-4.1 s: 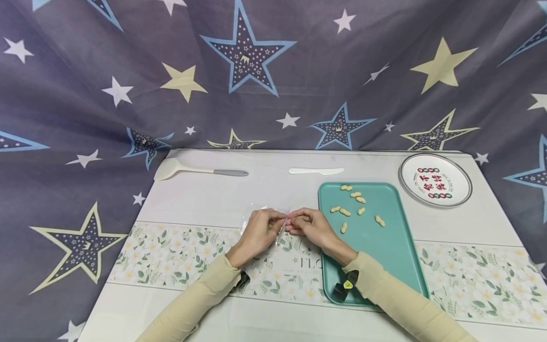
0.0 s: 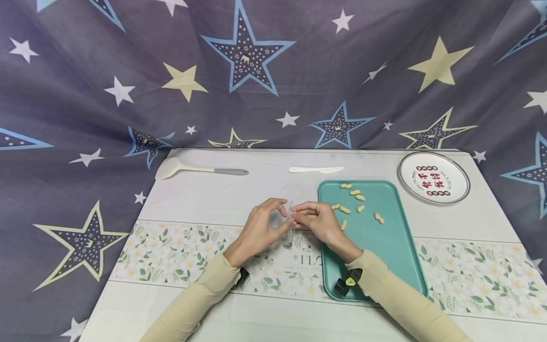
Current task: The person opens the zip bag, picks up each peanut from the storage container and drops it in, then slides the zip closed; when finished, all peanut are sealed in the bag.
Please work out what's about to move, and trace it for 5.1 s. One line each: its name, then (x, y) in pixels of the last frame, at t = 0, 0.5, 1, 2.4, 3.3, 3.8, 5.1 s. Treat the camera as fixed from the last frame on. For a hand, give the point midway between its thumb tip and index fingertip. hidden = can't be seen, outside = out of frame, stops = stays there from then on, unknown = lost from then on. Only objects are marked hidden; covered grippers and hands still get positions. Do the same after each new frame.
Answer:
clear plastic zip bag: (280, 223) (281, 221) (281, 220) (283, 221) (279, 216) stops
peanut in shell: (344, 224) (344, 224) (344, 224) (344, 224) (344, 224) (342, 225) (331, 216)
left hand: (283, 219) (272, 221) (289, 216) (286, 217) (284, 212) (282, 206) (288, 210)
right hand: (287, 213) (289, 214) (289, 213) (293, 210) (334, 206) (336, 217) (324, 217)

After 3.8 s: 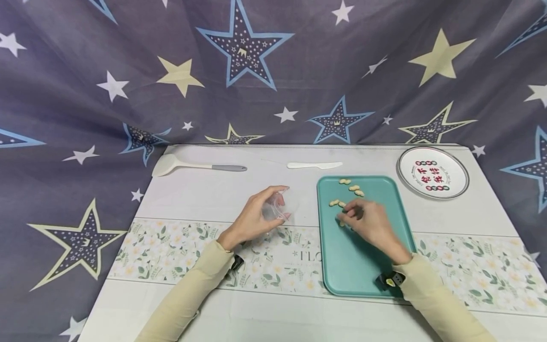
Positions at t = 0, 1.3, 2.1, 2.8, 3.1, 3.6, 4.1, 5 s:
peanut in shell: (341, 221) (331, 213) (302, 211) hidden hidden hidden hidden hidden
peanut in shell: (343, 204) hidden hidden hidden hidden (343, 205) (342, 206) (332, 203)
right hand: (335, 214) (323, 213) (295, 211) (299, 207) (315, 202) (334, 203) (335, 206) (324, 204)

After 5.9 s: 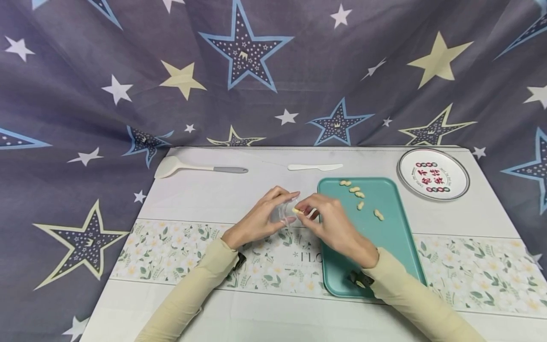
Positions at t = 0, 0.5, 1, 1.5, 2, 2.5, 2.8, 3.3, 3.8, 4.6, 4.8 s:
peanut in shell: (379, 215) (379, 215) (379, 215) (378, 214) (378, 214) (377, 214) (377, 213) (369, 211) (344, 210) (311, 213) (304, 214)
right hand: (291, 213) (287, 217) (299, 212) (331, 211) (355, 211) (369, 212) (369, 211) (360, 210) (336, 210) (303, 214) (296, 215)

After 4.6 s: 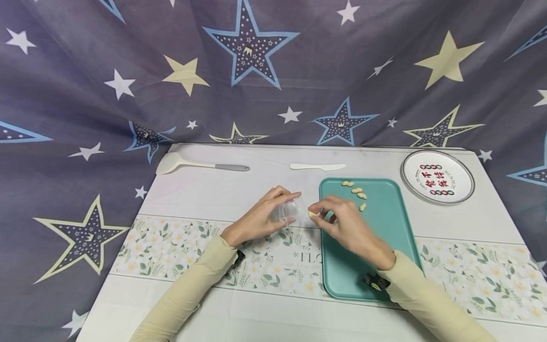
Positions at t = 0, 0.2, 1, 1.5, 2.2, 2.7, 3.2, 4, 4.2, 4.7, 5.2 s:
peanut in shell: (363, 207) (363, 207) (363, 207) (363, 207) (363, 207) (363, 207) (363, 205) (358, 207) (353, 208) (336, 215) (316, 214)
right hand: (304, 215) (298, 215) (291, 217) (307, 211) (341, 209) (353, 204) (355, 205) (351, 208) (346, 209) (328, 215) (308, 215)

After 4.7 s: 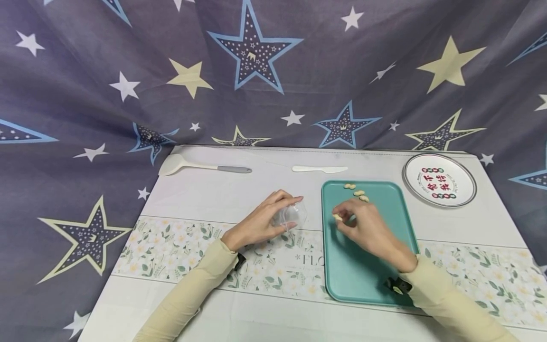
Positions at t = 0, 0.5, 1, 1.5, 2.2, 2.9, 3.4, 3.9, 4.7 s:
peanut in shell: (338, 218) (319, 217) (300, 222) hidden hidden hidden hidden hidden hidden
right hand: (330, 218) (310, 218) (292, 223) (294, 223) (314, 215) (329, 208) (328, 207) (328, 208) (322, 210)

